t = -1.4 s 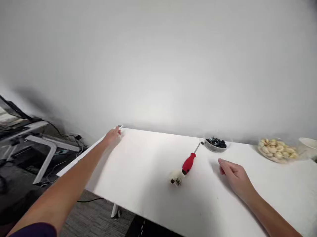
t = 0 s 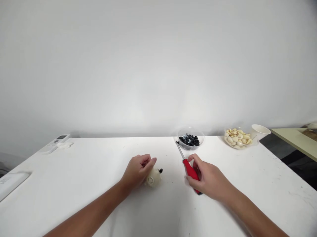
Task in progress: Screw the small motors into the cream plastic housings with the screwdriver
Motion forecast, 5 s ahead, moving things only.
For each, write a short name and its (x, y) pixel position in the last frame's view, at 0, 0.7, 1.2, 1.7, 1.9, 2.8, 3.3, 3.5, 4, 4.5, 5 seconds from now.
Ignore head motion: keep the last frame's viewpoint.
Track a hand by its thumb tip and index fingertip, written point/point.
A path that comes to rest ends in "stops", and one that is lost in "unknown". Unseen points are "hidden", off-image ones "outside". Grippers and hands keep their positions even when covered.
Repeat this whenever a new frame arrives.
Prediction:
red-handled screwdriver: (188, 167) (196, 147) (192, 155) (187, 159) (183, 162) (187, 155) stops
cream plastic housing with motor: (154, 178) (154, 178) (154, 178) (154, 178) (154, 178) (161, 181) (162, 181) (164, 188) (173, 186) (173, 173) (174, 174)
small black screw fitting: (177, 142) (166, 148) (157, 153) hidden hidden hidden hidden hidden hidden hidden (162, 166)
left hand: (154, 157)/(142, 167) (176, 141)/(176, 140) (157, 156)/(157, 154) (153, 154)/(150, 156) (154, 157)/(150, 162) (163, 167)/(161, 165) (165, 166)/(161, 168) (166, 168)/(162, 169) (164, 169)/(160, 170) (163, 169)/(164, 169) (165, 172)/(165, 167)
right hand: (190, 178)/(190, 169) (208, 154)/(203, 148) (195, 162)/(195, 157) (189, 166)/(189, 157) (185, 168)/(184, 161) (169, 191)/(167, 168) (169, 200)/(165, 171) (170, 194)/(168, 176) (180, 178)/(177, 169) (179, 174)/(174, 165) (177, 183)/(173, 170)

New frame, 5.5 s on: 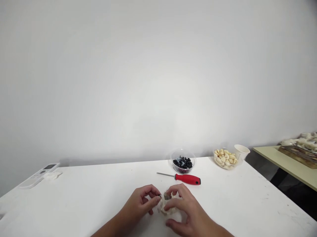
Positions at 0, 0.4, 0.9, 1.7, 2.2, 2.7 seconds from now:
cream plastic housing with motor: (168, 205) (173, 209) (175, 201) (176, 201) (178, 202) (179, 200)
small black screw fitting: (160, 196) (160, 199) (162, 196) (164, 197) (168, 199) (169, 199)
left hand: (162, 198)/(160, 199) (162, 202)/(160, 201) (163, 199)/(162, 198) (165, 201)/(165, 196) (169, 205)/(168, 201) (167, 201)/(169, 200)
right hand: (170, 221)/(164, 211) (172, 224)/(163, 196) (171, 210)/(172, 198) (170, 208)/(173, 196) (171, 209)/(174, 197) (172, 207)/(176, 195)

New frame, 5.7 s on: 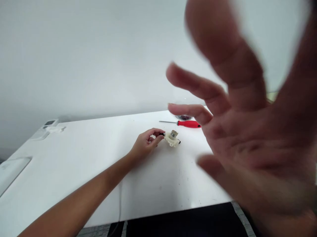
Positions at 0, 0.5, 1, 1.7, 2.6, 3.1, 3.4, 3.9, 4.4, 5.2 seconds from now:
red-handled screwdriver: (183, 123) (183, 121) (183, 123) (195, 120) (190, 124) (188, 123) (185, 125) (189, 122) stops
cream plastic housing with motor: (172, 139) (170, 136) (168, 136) (158, 131) stops
small black screw fitting: (163, 134) (161, 131) (159, 131) (151, 126) (153, 130) (152, 129) (154, 130) (151, 127) stops
left hand: (164, 134)/(164, 132) (161, 132)/(162, 131) (158, 132)/(161, 131) (150, 129)/(155, 125) (152, 132)/(157, 128) (150, 132)/(156, 127) (150, 132)/(158, 127) (150, 130)/(155, 125) (151, 130)/(157, 123) (151, 130)/(158, 121)
right hand: (190, 137)/(190, 79) (197, 123)/(197, 126) (192, 127)/(193, 123) (209, 116)/(205, 114) (205, 119)/(200, 117) (203, 118)/(198, 118) (198, 119)/(193, 122) (204, 118)/(198, 120) stops

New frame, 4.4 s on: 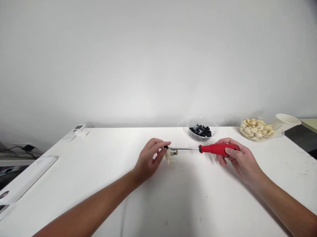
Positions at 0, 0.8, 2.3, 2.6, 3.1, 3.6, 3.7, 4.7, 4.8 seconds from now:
right hand: (222, 148)/(217, 146) (224, 148)/(219, 145) (221, 147)/(218, 149) (224, 142)/(222, 146) (220, 148)/(217, 144) unknown

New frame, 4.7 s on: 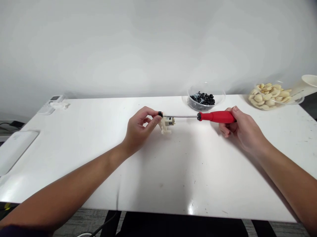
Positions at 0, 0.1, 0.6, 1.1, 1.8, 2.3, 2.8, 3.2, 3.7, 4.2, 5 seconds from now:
cream plastic housing with motor: (166, 124) (166, 124) (166, 123) (167, 125) (166, 124) (166, 123) (166, 124) (166, 121) (165, 120) (165, 120) (162, 117)
small black screw fitting: (160, 114) (161, 114) (159, 113) (161, 115) (160, 113) (160, 113) (161, 114) (162, 112) (162, 109) (162, 109) (161, 106)
right hand: (229, 108)/(225, 121) (231, 109)/(226, 118) (227, 111)/(227, 121) (229, 110)/(229, 124) (227, 111)/(227, 126) (224, 114)/(223, 125) (225, 111)/(232, 130) (225, 108)/(229, 130) (225, 109)/(228, 130) (225, 109)/(227, 130) (212, 129)/(216, 120)

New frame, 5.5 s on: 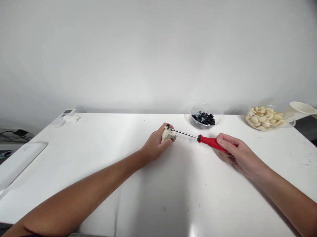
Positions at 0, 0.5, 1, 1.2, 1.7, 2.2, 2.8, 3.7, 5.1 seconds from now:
right hand: (215, 140)/(219, 148) (212, 154)/(212, 145) (209, 151)/(212, 147) (210, 152)/(211, 142) (213, 144)/(222, 156) (213, 150)/(212, 141) (211, 147)/(209, 150) (210, 152)/(208, 142) (213, 142)/(216, 157)

